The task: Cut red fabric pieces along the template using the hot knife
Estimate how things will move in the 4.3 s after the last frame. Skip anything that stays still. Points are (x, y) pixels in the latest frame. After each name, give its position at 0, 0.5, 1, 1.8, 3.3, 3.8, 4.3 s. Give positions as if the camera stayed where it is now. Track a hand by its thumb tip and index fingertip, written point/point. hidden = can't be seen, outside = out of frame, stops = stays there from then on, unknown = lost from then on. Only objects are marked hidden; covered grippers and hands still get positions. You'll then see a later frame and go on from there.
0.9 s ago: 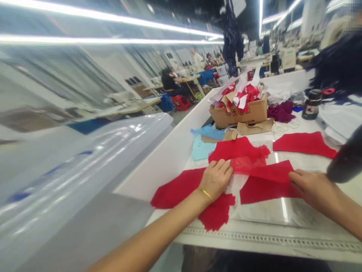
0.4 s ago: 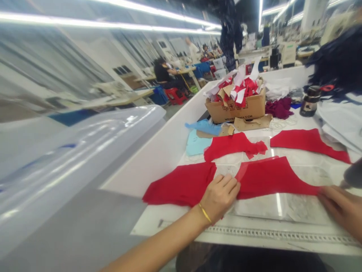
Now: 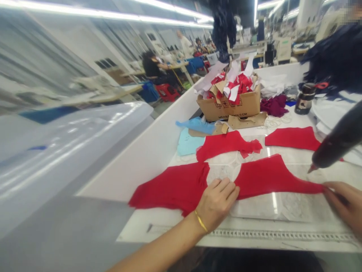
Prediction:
red fabric piece: (267, 177) (267, 177) (269, 178) (260, 175) stops
black hot knife: (340, 140) (340, 140) (340, 140) outside outside (351, 133) (320, 118)
left hand: (236, 187)/(237, 192) (235, 191)/(238, 195) (227, 193)/(241, 187) (324, 221)/(323, 196) (322, 235)/(314, 196) (286, 202)/(283, 176) (288, 206)/(283, 178)
right hand: (327, 192)/(323, 188) (326, 194)/(322, 189) (331, 195)/(330, 183) (331, 157)/(347, 148) (340, 152)/(355, 145) unknown

